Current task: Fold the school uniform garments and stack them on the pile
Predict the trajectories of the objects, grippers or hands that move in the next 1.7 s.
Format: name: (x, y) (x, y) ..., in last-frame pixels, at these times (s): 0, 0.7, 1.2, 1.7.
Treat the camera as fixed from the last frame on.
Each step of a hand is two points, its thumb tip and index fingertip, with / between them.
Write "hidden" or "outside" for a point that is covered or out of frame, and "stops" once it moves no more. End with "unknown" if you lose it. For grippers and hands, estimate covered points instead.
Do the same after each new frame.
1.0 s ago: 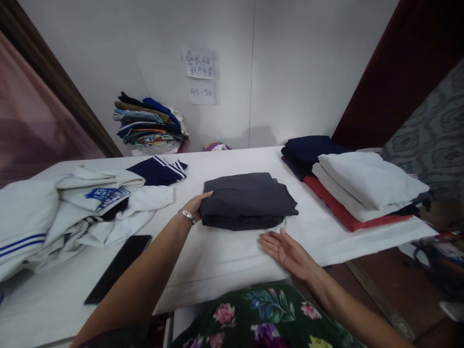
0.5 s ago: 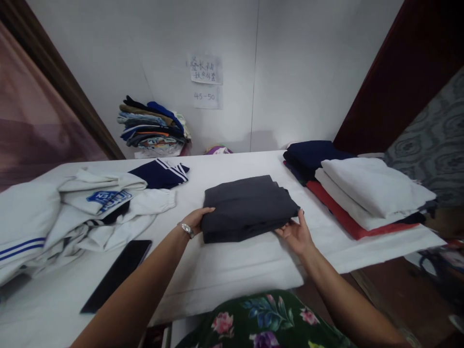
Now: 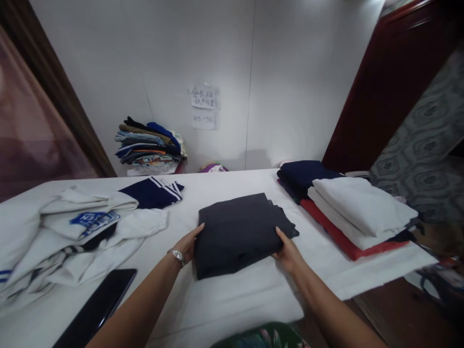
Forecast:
folded dark grey garment: (241, 233) (239, 233) (243, 232) (245, 221)
left hand: (208, 226)/(215, 232) (212, 224)/(216, 232) (215, 225)/(219, 231) (218, 215)/(222, 217)
right hand: (275, 228)/(274, 226) (272, 226)/(271, 223) (275, 226)/(274, 222) (283, 206)/(282, 199)

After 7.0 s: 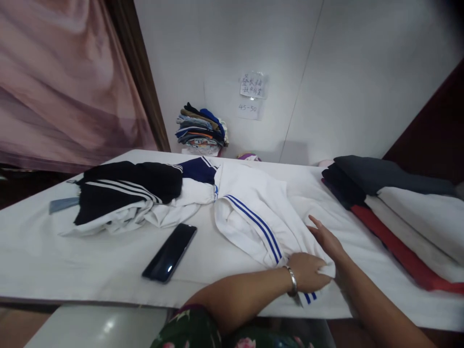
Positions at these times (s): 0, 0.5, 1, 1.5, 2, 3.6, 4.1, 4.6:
white jacket with denim panel and blue stripes: (261, 213) (283, 218) (276, 217) (278, 220) (252, 218) hidden (249, 232) (248, 227)
left hand: (335, 281)/(320, 281) (296, 226)/(296, 218) (257, 200)/(252, 210) (243, 196)/(243, 200) (243, 205)/(235, 196) unknown
right hand: (310, 226)/(306, 216) (329, 211)/(323, 205) (327, 224)/(323, 214) (330, 211)/(317, 205) (231, 279)/(222, 242) unknown

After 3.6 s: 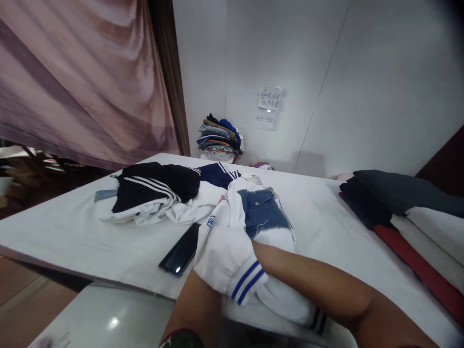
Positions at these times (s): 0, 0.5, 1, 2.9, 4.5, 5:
white jacket with denim panel and blue stripes: hidden (259, 238) (259, 234) (300, 268) hidden (287, 218)

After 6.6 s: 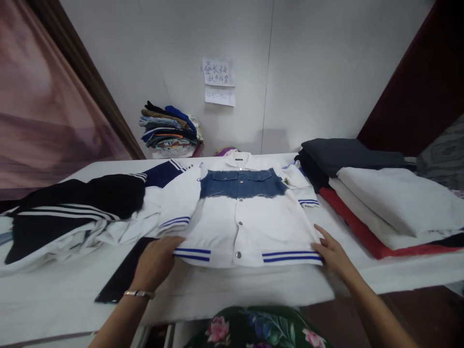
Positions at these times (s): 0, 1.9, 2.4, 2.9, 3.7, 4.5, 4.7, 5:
left hand: (170, 253)/(186, 240) (185, 197)/(183, 201) unknown
right hand: (313, 241)/(314, 226) (273, 238)/(269, 227) (271, 237)/(268, 225) (302, 231)/(302, 218) (312, 235)/(308, 224) (302, 216)/(301, 209) (312, 202)/(318, 199) (309, 202)/(312, 203)

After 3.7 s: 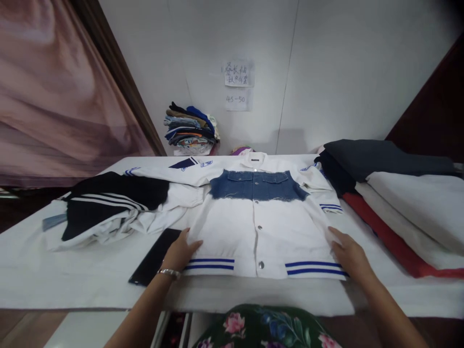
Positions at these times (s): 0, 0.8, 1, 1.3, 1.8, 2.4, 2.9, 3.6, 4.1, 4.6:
left hand: (198, 238)/(187, 228) (216, 238)/(213, 224) (214, 238)/(213, 224) (215, 238)/(212, 223) (215, 237)/(214, 225) (265, 205)/(270, 204) (268, 218)/(269, 216) (228, 185)/(240, 180) (229, 200)/(228, 194) (249, 216)/(250, 208)
right hand: (334, 241)/(329, 229) (324, 220)/(322, 213) (334, 206)/(341, 204) (330, 207)/(334, 208) (347, 184)/(351, 179) (287, 191)/(284, 173) (292, 218)/(286, 210) (307, 229)/(305, 219) (315, 232)/(312, 228) (315, 205)/(317, 201)

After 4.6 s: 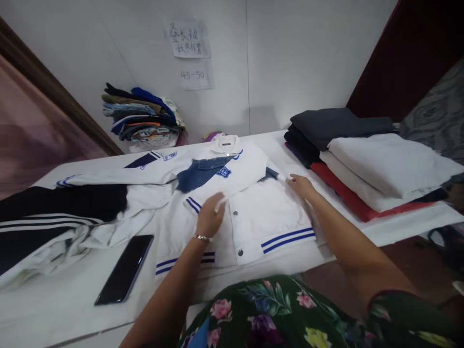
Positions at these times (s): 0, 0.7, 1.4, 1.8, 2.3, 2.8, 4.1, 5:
white jacket with denim panel and blue stripes: (232, 198) (231, 199) (233, 200) (232, 200) (231, 198) (230, 200) (219, 207) (219, 204)
left hand: (223, 205)/(223, 197) (236, 227)/(238, 218) (173, 235)/(172, 227) (207, 215)/(207, 202) (203, 188)/(204, 188) (168, 101)/(170, 106) (259, 181)/(263, 187) (245, 199)/(244, 195)
right hand: (287, 180)/(289, 176) (289, 179)/(292, 175) (308, 213)/(306, 202) (303, 211)/(304, 201) (301, 210)/(305, 197) (289, 209)/(288, 191) (264, 193)/(260, 192) (271, 191)/(260, 193)

